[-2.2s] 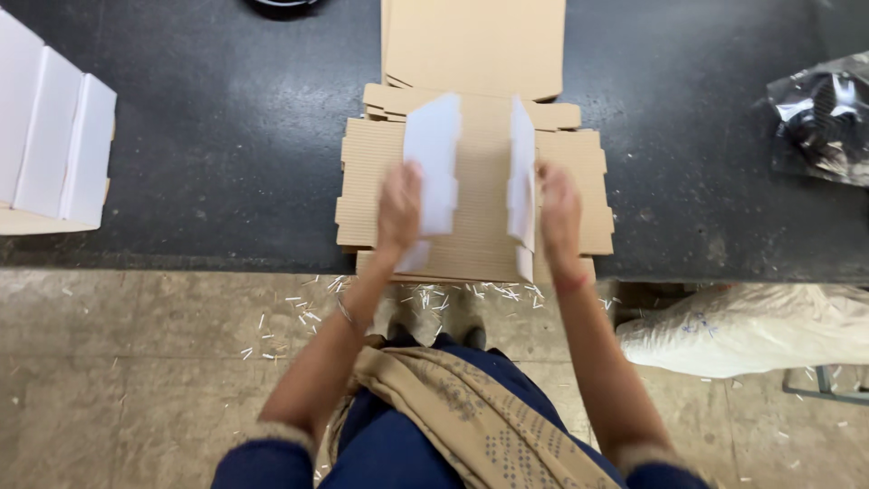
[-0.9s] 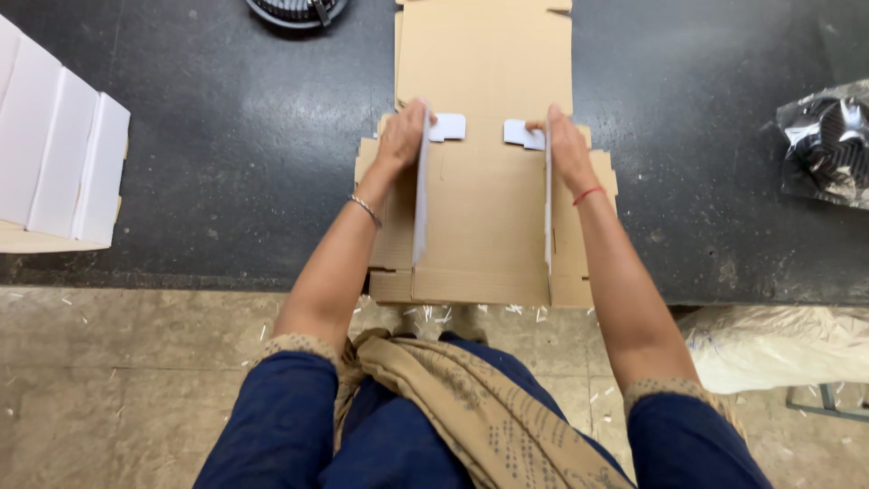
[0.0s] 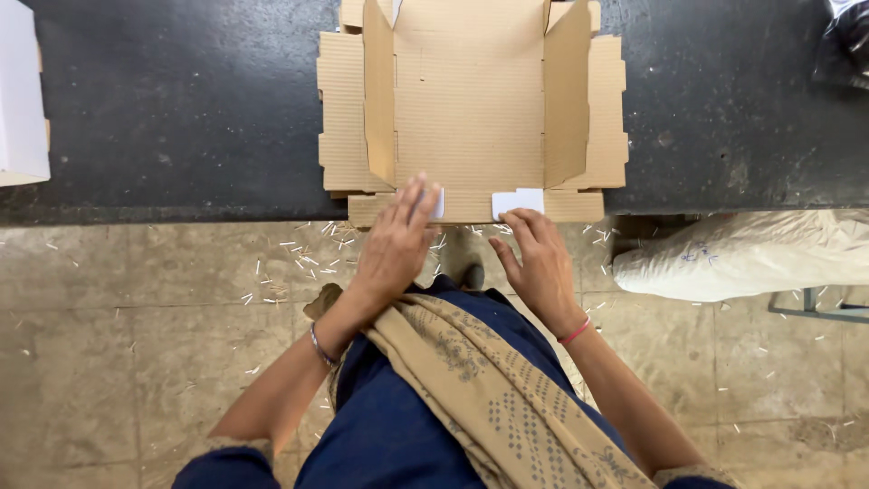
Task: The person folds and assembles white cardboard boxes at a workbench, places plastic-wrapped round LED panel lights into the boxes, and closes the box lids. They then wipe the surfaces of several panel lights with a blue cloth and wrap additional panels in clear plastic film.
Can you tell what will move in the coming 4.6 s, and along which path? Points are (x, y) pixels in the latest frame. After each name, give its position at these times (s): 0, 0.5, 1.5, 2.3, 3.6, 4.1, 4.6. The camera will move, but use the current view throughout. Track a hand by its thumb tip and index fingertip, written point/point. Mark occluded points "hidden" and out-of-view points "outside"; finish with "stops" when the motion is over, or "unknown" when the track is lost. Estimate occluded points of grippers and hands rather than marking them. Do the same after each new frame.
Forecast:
white folding cardboard box: (470, 109) (477, 95) (477, 96) (484, 104) (470, 96) (457, 86) (460, 87)
left hand: (436, 226)/(428, 187) (370, 165)/(363, 132) outside/(389, 5) (418, 61)/outside (394, 65)/(411, 65) (471, 186)/(466, 174) (508, 207)/(466, 165)
right hand: (492, 241)/(503, 215) (503, 185)/(493, 174) (487, 186)/(459, 165) (455, 194)/(471, 158) (517, 174)/(511, 148) (557, 154)/(553, 145) (573, 147)/(542, 123)

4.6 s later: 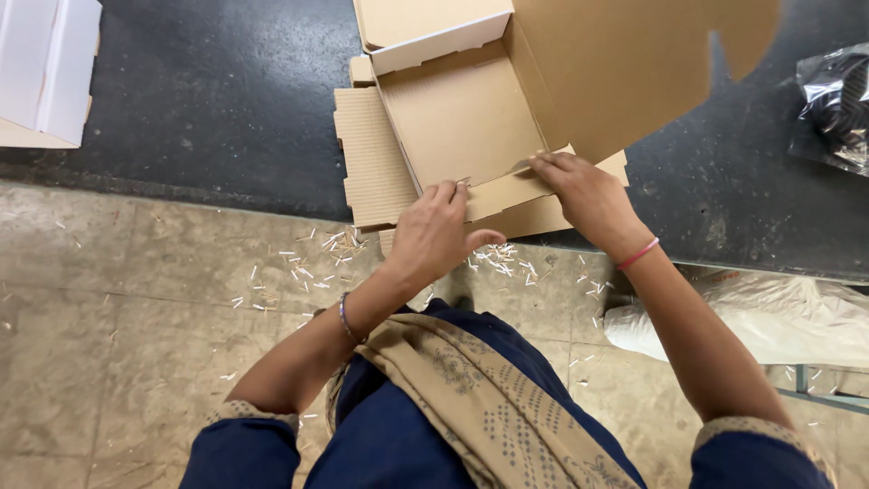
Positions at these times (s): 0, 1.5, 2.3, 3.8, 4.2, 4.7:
white folding cardboard box: (464, 120) (456, 110) (459, 119) (488, 116) (488, 116) (492, 104)
plastic-wrapped round LED panel light: (839, 106) (839, 106) (839, 106) (478, 102) (484, 125) (484, 125)
left hand: (494, 231)/(461, 188) (487, 192)/(474, 171) (515, 174)/(500, 137) (397, 150)/(372, 113) outside outside
right hand: (562, 185)/(535, 160) (517, 182)/(512, 148) (549, 134)/(565, 92) (494, 149)/(499, 108) (583, 35)/(621, 7) outside

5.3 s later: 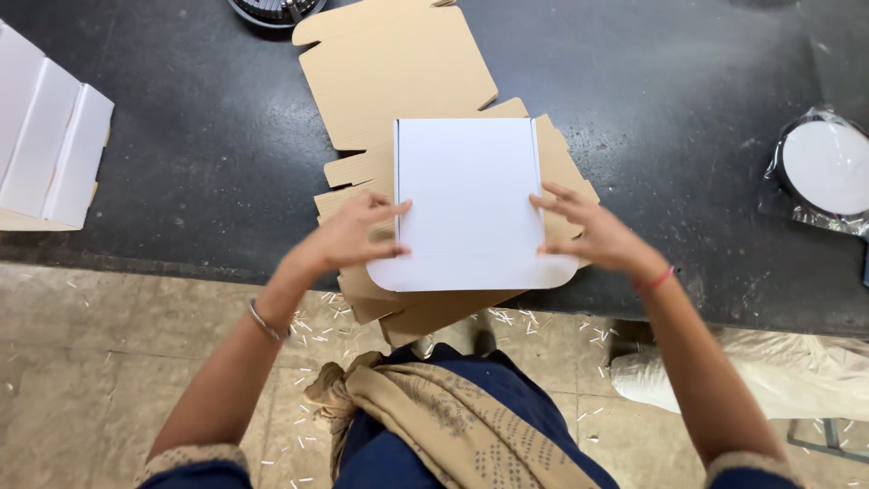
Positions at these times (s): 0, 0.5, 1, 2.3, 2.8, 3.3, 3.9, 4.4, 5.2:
white folding cardboard box: (468, 201) (481, 176) (476, 109) (464, 102) (474, 103) (487, 128) (118, 141) (152, 154) (152, 150)
left hand: (405, 247)/(407, 204) (412, 206)/(387, 147) (399, 75)/(379, 60) (388, 54)/(377, 48) (422, 68)/(376, 78) (417, 136)/(424, 69) outside (98, 212)/(49, 195) (229, 196)/(163, 166)
right hand: (540, 247)/(531, 195) (571, 193)/(571, 150) (584, 83)/(587, 56) (580, 61)/(581, 41) (557, 106)/(578, 104) (531, 239)/(522, 248) (333, 70)/(307, 72) (252, 103)/(253, 85) (229, 112)/(256, 77)

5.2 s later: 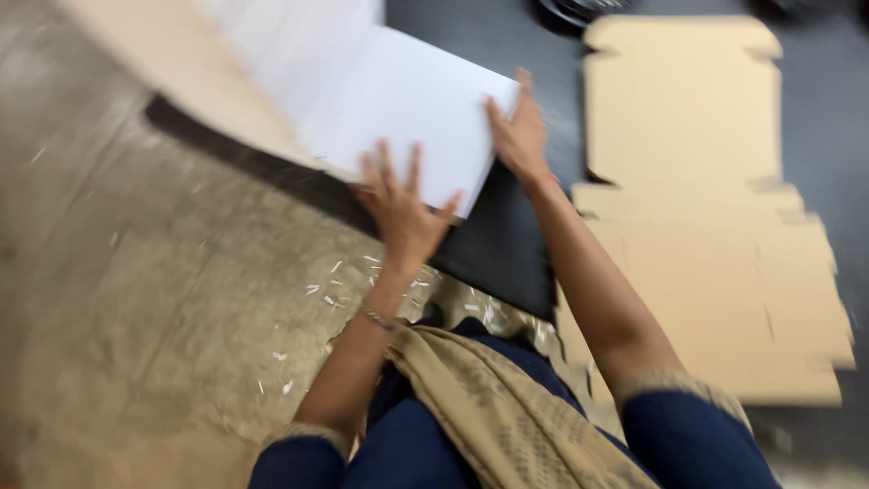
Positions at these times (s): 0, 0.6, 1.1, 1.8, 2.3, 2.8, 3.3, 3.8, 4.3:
white folding cardboard box: (699, 278) (672, 292) (687, 283) (740, 310) (724, 283) (726, 298) (693, 284) (699, 289) (703, 291)
stack of flat cardboard blanks: (699, 278) (667, 290) (700, 291) (734, 317) stops
left hand: (463, 190)/(416, 139) (571, 302)/(541, 257) (564, 242)/(555, 209) (572, 264)/(560, 239) (579, 272)/(575, 255) (665, 344)/(664, 293) (647, 186)/(645, 200) (672, 207)/(681, 159) (730, 223)/(716, 206)
right hand: (487, 97)/(524, 67) (811, 314)/(817, 318) (648, 445)/(638, 407) (852, 412)/(842, 384) (822, 393)/(818, 370) (724, 346)/(764, 315) (832, 272)/(801, 256) (772, 262)/(825, 244) (761, 236)/(763, 226)

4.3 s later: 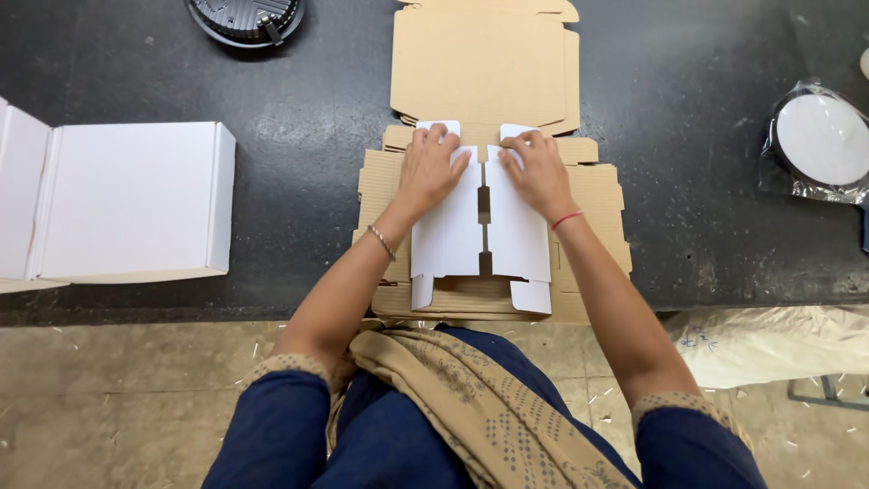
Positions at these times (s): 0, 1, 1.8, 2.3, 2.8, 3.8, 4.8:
white folding cardboard box: (482, 217) (479, 211) (486, 201) (486, 252) (489, 245) (491, 234) (492, 212)
left hand: (469, 151)/(457, 142) (457, 339)/(450, 306) (362, 160)/(370, 140) (406, 149)/(426, 162) (406, 145)/(429, 151) (396, 149)/(426, 163) (432, 174)/(416, 153)
right hand: (501, 150)/(503, 140) (506, 333)/(514, 315) (515, 277)/(505, 271) (510, 333)/(505, 328) (648, 206)/(630, 204) (513, 267)/(507, 224) (480, 293)/(482, 245)

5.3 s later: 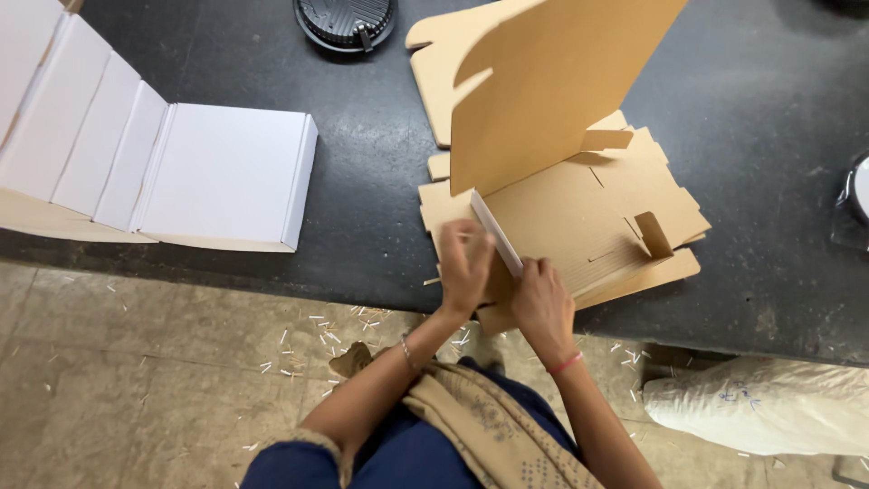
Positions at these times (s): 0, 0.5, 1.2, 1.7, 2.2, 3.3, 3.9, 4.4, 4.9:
white folding cardboard box: (563, 217) (565, 212) (531, 209) (524, 203) (518, 206) (531, 212) (521, 216) (526, 218) (520, 215)
left hand: (498, 233)/(482, 219) (506, 261)/(509, 240) (485, 160)/(507, 143) (626, 265)/(658, 170) (584, 268)/(606, 179) (583, 289)/(626, 212) (568, 277)/(559, 276) (559, 293)/(539, 301) (550, 298)/(544, 292)
right hand: (519, 279)/(523, 265) (518, 276)/(541, 281) (562, 268)/(561, 256) (626, 267)/(655, 258) (622, 266)/(650, 257) (636, 260)/(655, 244) (635, 229)/(621, 204) (630, 275)/(615, 257) (627, 266)/(595, 259)

